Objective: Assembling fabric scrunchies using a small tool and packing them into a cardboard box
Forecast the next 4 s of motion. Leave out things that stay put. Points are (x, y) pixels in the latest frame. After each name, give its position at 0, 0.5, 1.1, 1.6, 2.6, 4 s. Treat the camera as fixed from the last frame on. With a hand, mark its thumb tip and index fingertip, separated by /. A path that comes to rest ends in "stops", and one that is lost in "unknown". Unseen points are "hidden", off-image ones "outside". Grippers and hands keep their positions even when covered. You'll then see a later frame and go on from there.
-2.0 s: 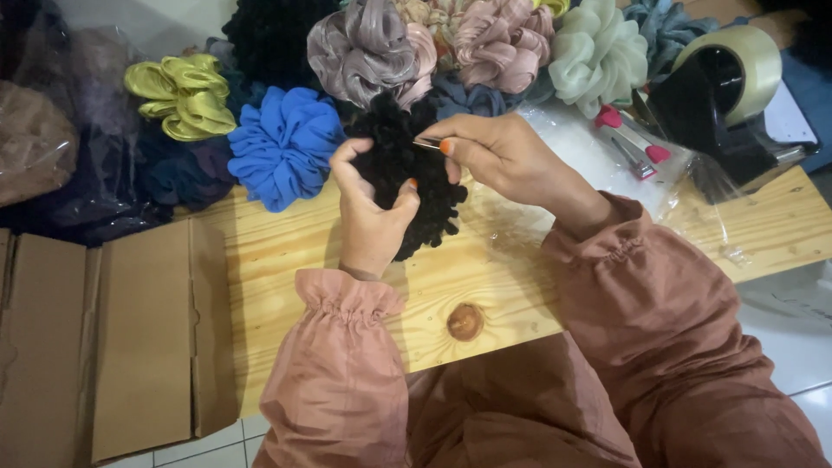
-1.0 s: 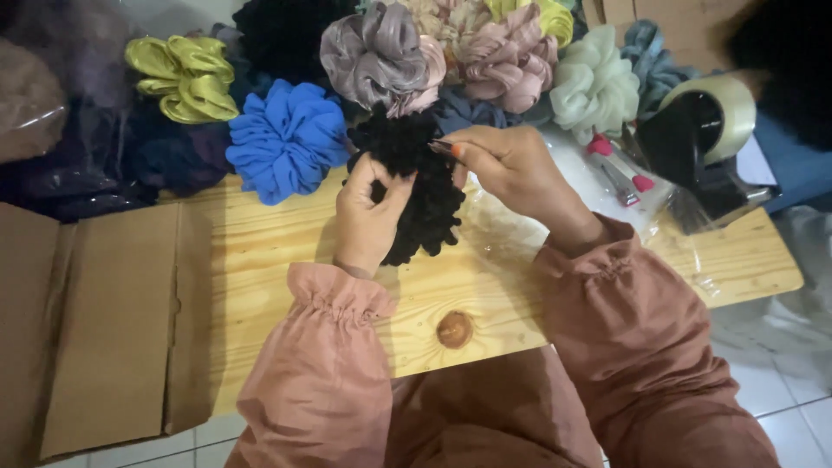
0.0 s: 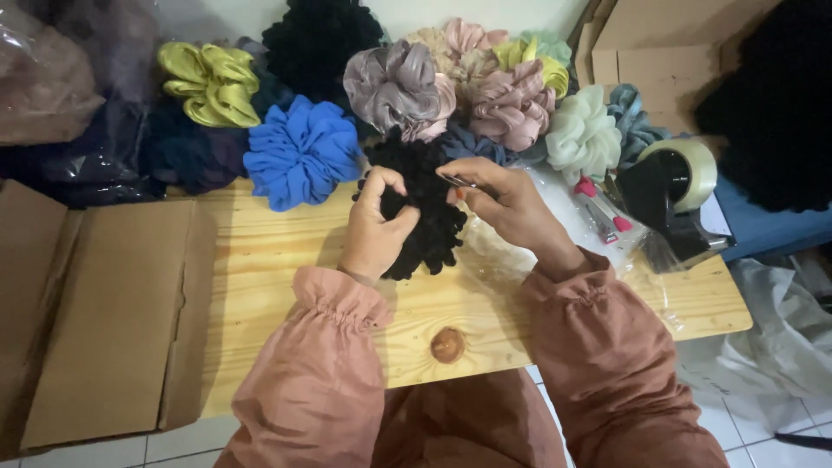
black frilly scrunchie: (416, 202) (414, 203) (416, 197) (420, 229) (419, 247) (413, 252)
small metal thread snips: (455, 181) (458, 185) (459, 181) (453, 250) (449, 276) (442, 275)
left hand: (412, 204)/(400, 190) (429, 203)/(407, 203) (447, 223)/(422, 221) (432, 257)/(407, 260) (415, 267)/(387, 235) (414, 275)/(388, 265)
right hand: (464, 190)/(442, 173) (479, 188)/(454, 167) (470, 184)/(449, 179) (469, 249)/(441, 241) (468, 274)/(435, 260) (459, 276)/(430, 265)

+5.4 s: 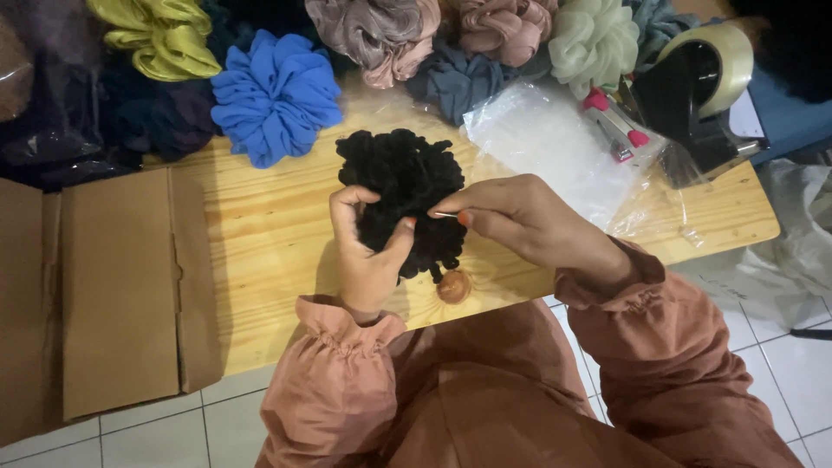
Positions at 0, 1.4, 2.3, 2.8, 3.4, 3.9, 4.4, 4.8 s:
black frilly scrunchie: (406, 198) (408, 201) (412, 202) (404, 128) (384, 109) (391, 110) stops
small metal thread snips: (447, 214) (463, 208) (459, 215) (433, 141) (416, 101) (438, 90) (423, 105) (434, 100)
left hand: (404, 225)/(367, 205) (388, 226)/(367, 221) (407, 224)/(368, 213) (398, 128)/(390, 130) (370, 121)/(349, 99) (379, 134)/(376, 107) (397, 125)/(368, 121) (384, 115)/(340, 69)
right hand: (462, 216)/(428, 209) (481, 209)/(449, 191) (471, 212)/(434, 190) (449, 140)/(416, 119) (429, 100)/(404, 89) (448, 86)/(423, 78) (435, 101)/(416, 111) (441, 102)/(417, 91)

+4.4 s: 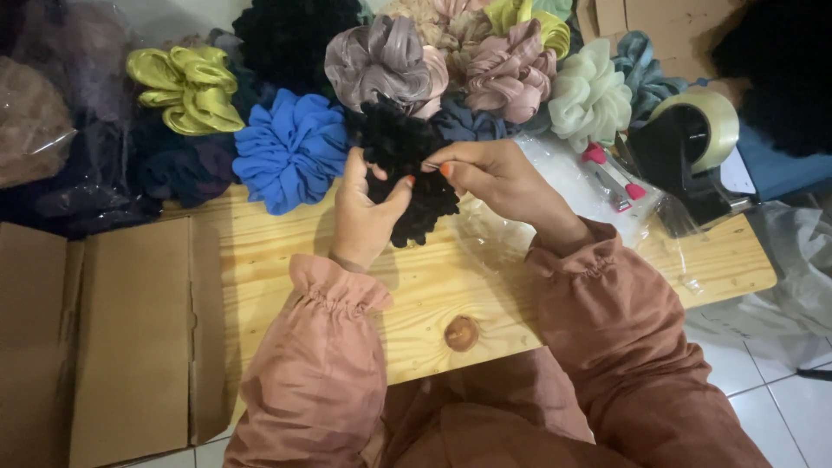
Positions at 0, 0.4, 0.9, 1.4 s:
left hand: (408, 179)/(380, 175) (396, 170)/(357, 130) (403, 181)/(392, 158) (411, 182)/(394, 179)
right hand: (446, 163)/(428, 171) (451, 163)/(429, 153) (445, 168)/(425, 161) (461, 159)/(434, 147)

